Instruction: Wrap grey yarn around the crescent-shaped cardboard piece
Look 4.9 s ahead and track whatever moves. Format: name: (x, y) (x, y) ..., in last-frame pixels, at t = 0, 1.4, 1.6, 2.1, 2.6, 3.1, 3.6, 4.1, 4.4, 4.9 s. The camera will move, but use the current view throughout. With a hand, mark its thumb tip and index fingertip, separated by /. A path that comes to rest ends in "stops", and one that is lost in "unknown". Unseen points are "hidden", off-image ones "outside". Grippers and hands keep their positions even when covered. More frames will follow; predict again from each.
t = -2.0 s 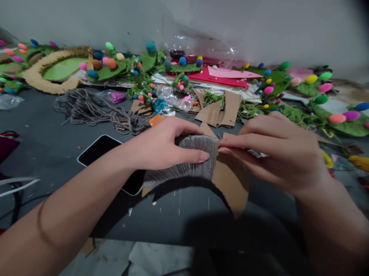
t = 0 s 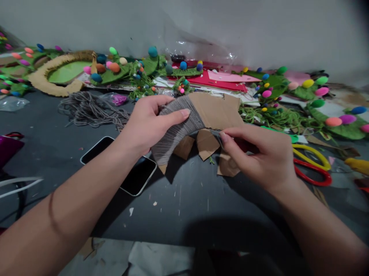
crescent cardboard wrapped in grey yarn: (199, 113) (209, 122) (197, 113) (196, 114) (203, 155) (208, 172) (208, 120) (198, 118) (200, 138) (205, 167)
grey yarn strand: (216, 133) (215, 139) (209, 132) (212, 132) (214, 151) (217, 154) (214, 136) (212, 134) (211, 148) (214, 152)
left hand: (191, 113)/(187, 112) (201, 119)/(198, 113) (191, 108)/(189, 108) (190, 113)/(186, 112) (202, 147)/(199, 142) (207, 167)/(212, 159) (200, 115)/(196, 114) (192, 116)/(187, 115) (200, 135)/(196, 134) (204, 160)/(203, 152)
right hand: (224, 140)/(222, 141) (213, 148)/(208, 141) (216, 144)/(209, 140) (221, 141)/(217, 140) (221, 146)/(219, 143) (221, 145)/(220, 145) (216, 143)/(208, 139) (220, 142)/(215, 141) (219, 147)/(217, 146) (222, 145)/(219, 146)

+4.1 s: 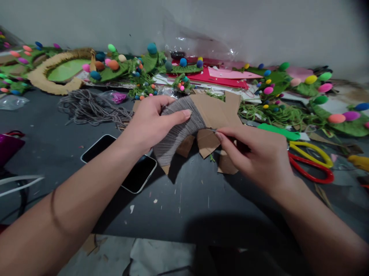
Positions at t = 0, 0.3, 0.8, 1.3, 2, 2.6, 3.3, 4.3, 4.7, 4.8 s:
crescent cardboard wrapped in grey yarn: (198, 115) (200, 136) (205, 165) (201, 159) (193, 128) (195, 129) (201, 157) (215, 172) (218, 123) (216, 116)
grey yarn strand: (212, 131) (211, 145) (214, 150) (215, 154) (220, 157) (218, 157) (225, 155) (223, 147) (223, 139) (220, 135)
left hand: (192, 113)/(187, 113) (200, 132)/(196, 131) (204, 157)/(203, 149) (200, 151)/(197, 146) (187, 125)/(182, 122) (191, 124)/(185, 127) (201, 147)/(197, 144) (214, 164)/(212, 159) (205, 122)/(206, 131) (198, 119)/(203, 125)
right hand: (220, 139)/(215, 138) (219, 145)/(217, 143) (222, 143)/(220, 143) (227, 140)/(227, 141) (245, 182)/(252, 184) (236, 182)/(242, 183) (238, 145)/(242, 150) (222, 139)/(226, 145) (222, 134)/(216, 134) (221, 134)/(217, 133)

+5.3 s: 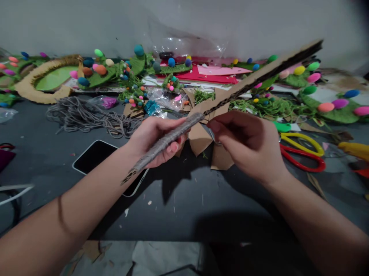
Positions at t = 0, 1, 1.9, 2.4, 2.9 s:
crescent cardboard wrapped in grey yarn: (209, 113) (199, 108) (187, 129) (178, 163) (195, 100)
grey yarn strand: (211, 133) (211, 126) (202, 136) hidden hidden
left hand: (183, 122)/(188, 128) (188, 113)/(184, 115) (193, 131)/(194, 123) (196, 148)/(201, 140) (201, 142)/(209, 126)
right hand: (212, 129)/(209, 133) (215, 119)/(214, 131) (212, 140)/(207, 139) (204, 162)/(205, 164) (213, 125)/(218, 129)

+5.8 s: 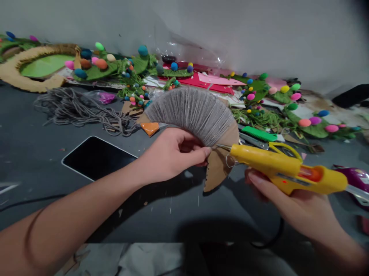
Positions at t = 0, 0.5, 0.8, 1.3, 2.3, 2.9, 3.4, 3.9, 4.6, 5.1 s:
crescent cardboard wrapped in grey yarn: (202, 117) (202, 116) (201, 116) (201, 117) (199, 117) (193, 114) (190, 118) stops
yellow hot glue gun: (285, 172) (281, 171) (279, 171) (279, 170) (352, 177) (315, 157) stops
grey yarn strand: (228, 159) (228, 159) (228, 159) (228, 159) hidden hidden (198, 141) (199, 140) stops
left hand: (213, 154)/(211, 156) (214, 153)/(211, 156) (214, 153)/(211, 156) (214, 154)/(210, 158) (207, 147)/(204, 153) (203, 142)/(199, 147) (198, 143)/(194, 148) stops
right hand: (249, 177)/(249, 177) (249, 178)/(243, 173) (250, 178)/(245, 178) (250, 176)/(244, 174) (321, 177)/(340, 190) (241, 162)/(242, 154) (203, 142)/(203, 144) (204, 140)/(204, 141) (205, 137)/(207, 138) (202, 137)/(211, 140)

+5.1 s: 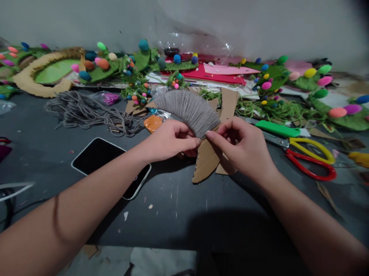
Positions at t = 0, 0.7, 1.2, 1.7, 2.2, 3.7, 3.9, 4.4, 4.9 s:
right hand: (209, 135)/(219, 138) (206, 136)/(219, 138) (204, 137)/(219, 138) (204, 138)/(219, 139) (238, 113)/(238, 125) (203, 136)/(214, 113) (202, 136)/(213, 113) (203, 137)/(215, 113) (226, 119)/(226, 117)

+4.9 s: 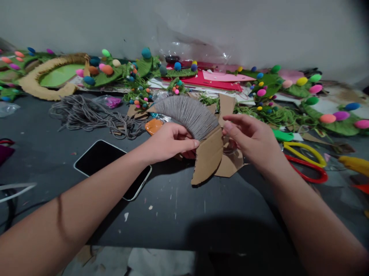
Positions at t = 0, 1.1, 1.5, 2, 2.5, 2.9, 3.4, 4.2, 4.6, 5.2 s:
left hand: (201, 143)/(196, 149) (201, 142)/(195, 149) (200, 143)/(196, 149) (201, 142)/(194, 150) (201, 144)/(194, 149) (201, 143)/(195, 149) (201, 144)/(197, 151) (203, 146)/(199, 151) (205, 151)/(200, 157) (207, 144)/(199, 152)
right hand: (223, 124)/(223, 121) (251, 118)/(245, 128) (248, 122)/(243, 126) (242, 119)/(237, 127) (211, 142)/(214, 137) (261, 108)/(257, 124) (244, 118)/(244, 126) (210, 144)/(219, 112) (205, 143)/(215, 121) (222, 129)/(217, 121)

